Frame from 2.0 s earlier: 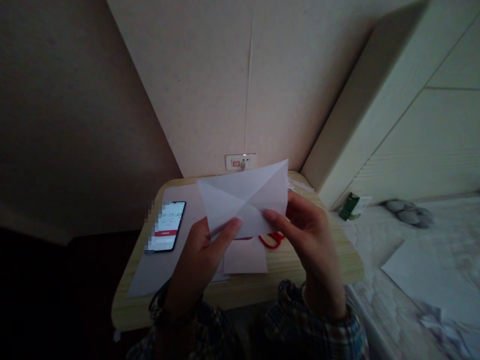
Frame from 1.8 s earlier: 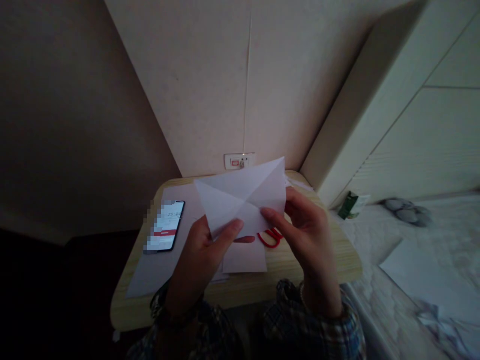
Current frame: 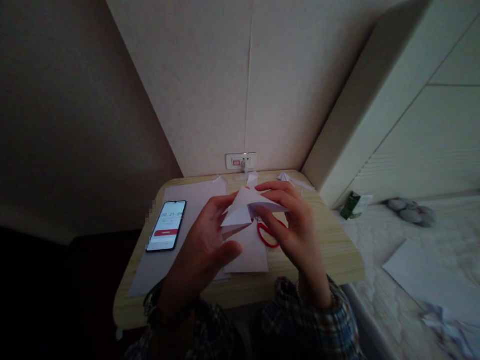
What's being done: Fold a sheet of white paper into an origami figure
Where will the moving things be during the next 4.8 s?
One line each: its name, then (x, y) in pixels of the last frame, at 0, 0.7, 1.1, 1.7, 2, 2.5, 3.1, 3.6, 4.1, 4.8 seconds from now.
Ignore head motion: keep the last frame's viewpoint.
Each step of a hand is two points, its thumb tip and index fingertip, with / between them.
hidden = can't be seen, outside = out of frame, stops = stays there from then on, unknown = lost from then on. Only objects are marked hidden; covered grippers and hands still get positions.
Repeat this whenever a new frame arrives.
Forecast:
white origami paper: (247, 208) (247, 221) (242, 220) (248, 223) (247, 223) (243, 224) (248, 228) (249, 232) (255, 224) (250, 220)
left hand: (247, 241)/(244, 201) (237, 214)/(230, 211) (229, 207)/(224, 207) (240, 215)/(242, 211) (243, 218)/(245, 211) (248, 224)/(246, 213) (247, 223)/(260, 219) (248, 225)/(259, 226) (247, 219)/(250, 221) (232, 216)/(236, 211)
right hand: (256, 206)/(252, 204) (265, 218)/(246, 214) (260, 236)/(240, 216) (257, 210)/(253, 218) (255, 211)/(259, 208) (253, 214)/(252, 215) (255, 216)/(256, 218) (256, 219)/(256, 224) (275, 208)/(272, 215) (256, 210)/(260, 217)

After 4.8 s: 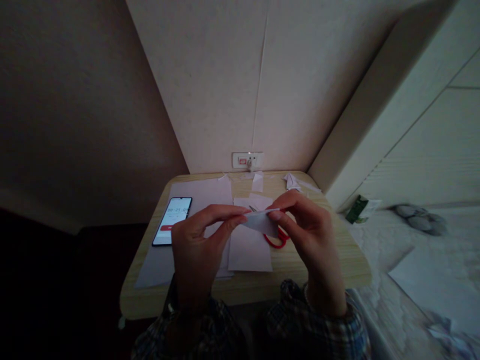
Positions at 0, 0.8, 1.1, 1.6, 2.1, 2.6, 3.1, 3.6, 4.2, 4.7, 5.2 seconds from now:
white origami paper: (259, 220) (238, 227) (235, 225) (234, 221) (238, 233) (261, 224) (254, 216) (240, 225) (252, 226) (258, 220) (258, 220)
left hand: (241, 215)/(246, 211) (230, 198)/(248, 203) (223, 197)/(243, 201) (249, 215)/(247, 215) (239, 210)/(235, 209) (234, 215)/(232, 214) (233, 221)/(234, 220) (235, 212)/(236, 218) (237, 212)/(238, 218) (255, 218)/(257, 207) (261, 233)/(258, 211)
right hand: (266, 211)/(269, 217) (249, 214)/(253, 230) (242, 220)/(244, 232) (244, 221)/(248, 234) (246, 227)/(253, 241) (269, 206)/(271, 222) (269, 208)/(267, 221) (254, 216)/(257, 227) (273, 204)/(277, 220) (259, 214)/(257, 200) (253, 226)/(256, 198)

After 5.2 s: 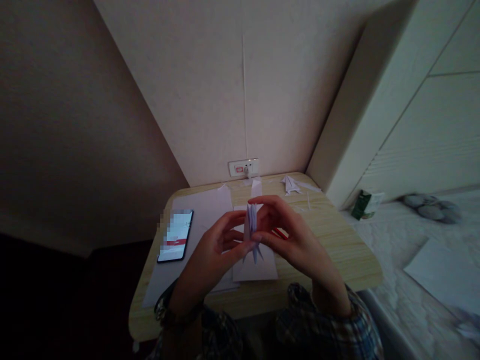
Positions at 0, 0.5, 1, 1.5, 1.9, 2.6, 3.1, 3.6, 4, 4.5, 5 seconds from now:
white origami paper: (252, 229) (247, 226) (245, 226) (245, 223) (246, 225) (250, 226) (253, 226) (254, 228) (252, 233) (241, 229) (237, 221)
left hand: (256, 241)/(252, 220) (255, 239)/(252, 214) (253, 239)/(248, 214) (250, 234)/(244, 212) (250, 234)/(248, 212) (250, 233)/(248, 216) (251, 237)/(246, 215) (240, 230)/(246, 213) (254, 241)/(246, 208) (247, 223)/(244, 208) (242, 221)/(234, 200)
right hand: (247, 235)/(247, 208) (249, 235)/(247, 212) (257, 226)/(252, 208) (257, 224)/(254, 207) (257, 222)/(253, 210) (266, 217)/(264, 205) (272, 215)/(266, 197) (278, 207)/(277, 195) (272, 206)/(271, 195) (251, 222)/(243, 218) (244, 228)/(244, 211)

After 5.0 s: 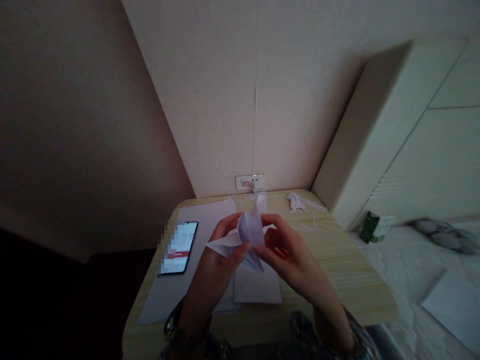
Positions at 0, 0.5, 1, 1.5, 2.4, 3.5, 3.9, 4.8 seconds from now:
white origami paper: (245, 238) (246, 238) (249, 237) (250, 239) (254, 244) (251, 240) (256, 239) (242, 242)
left hand: (249, 238)/(242, 216) (252, 237)/(244, 218) (253, 242)/(244, 217) (257, 240)/(254, 221) (245, 236)/(250, 224) (241, 234)/(244, 223) (249, 241)/(247, 223) (250, 247)/(248, 224)
right hand: (251, 246)/(251, 228) (246, 250)/(243, 229) (264, 239)/(255, 227) (258, 241)/(256, 220) (271, 237)/(265, 223) (264, 236)/(256, 230) (270, 232)/(262, 228) (255, 249)/(243, 229)

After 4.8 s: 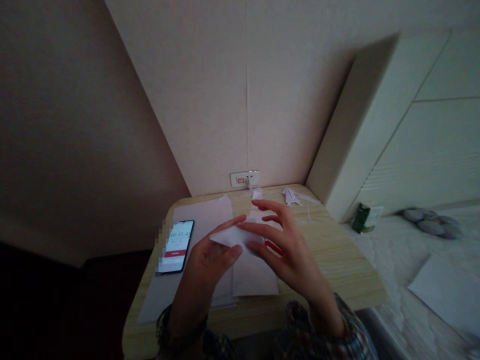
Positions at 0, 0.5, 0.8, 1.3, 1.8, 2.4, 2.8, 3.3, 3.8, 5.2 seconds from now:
white origami paper: (237, 237) (247, 245) (247, 246) (242, 247) (244, 250) (247, 251) (248, 243) (240, 245) (250, 246) (248, 241)
left hand: (244, 241)/(242, 219) (241, 240)/(241, 239) (233, 238)/(235, 244) (241, 239)/(245, 246) (242, 242)/(246, 246) (243, 241)/(247, 250) (240, 237)/(244, 246) (232, 232)/(234, 234) (252, 242)/(256, 227) (234, 236)/(243, 216)
right hand: (250, 243)/(238, 224) (256, 234)/(259, 246) (256, 235)/(255, 242) (248, 241)/(249, 250) (250, 241)/(253, 254) (251, 239)/(254, 250) (259, 230)/(259, 241) (250, 241)/(254, 247) (254, 234)/(261, 247) (261, 235)/(267, 244)

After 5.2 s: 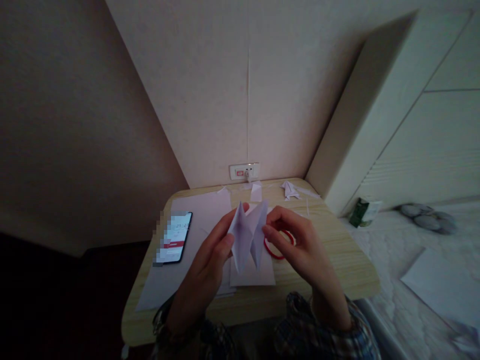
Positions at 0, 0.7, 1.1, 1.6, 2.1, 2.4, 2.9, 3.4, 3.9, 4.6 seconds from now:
white origami paper: (247, 232) (245, 229) (245, 229) (248, 224) (260, 228) (251, 231) (248, 230) (245, 231) (242, 231) (247, 230)
left hand: (233, 227)/(244, 207) (247, 234)/(243, 211) (248, 237)/(241, 207) (251, 235)/(239, 209) (261, 248)/(250, 215) (256, 242)/(242, 212) (255, 240)/(240, 210) (255, 238)/(240, 209) (255, 236)/(239, 208) (256, 241)/(238, 210)
right hand: (261, 227)/(267, 236) (254, 233)/(256, 210) (257, 228)/(254, 218) (265, 217)/(265, 227) (281, 209)/(280, 219) (272, 219)/(268, 226) (255, 231)/(252, 224) (258, 230)/(253, 225) (252, 232)/(250, 226) (263, 228)/(257, 229)

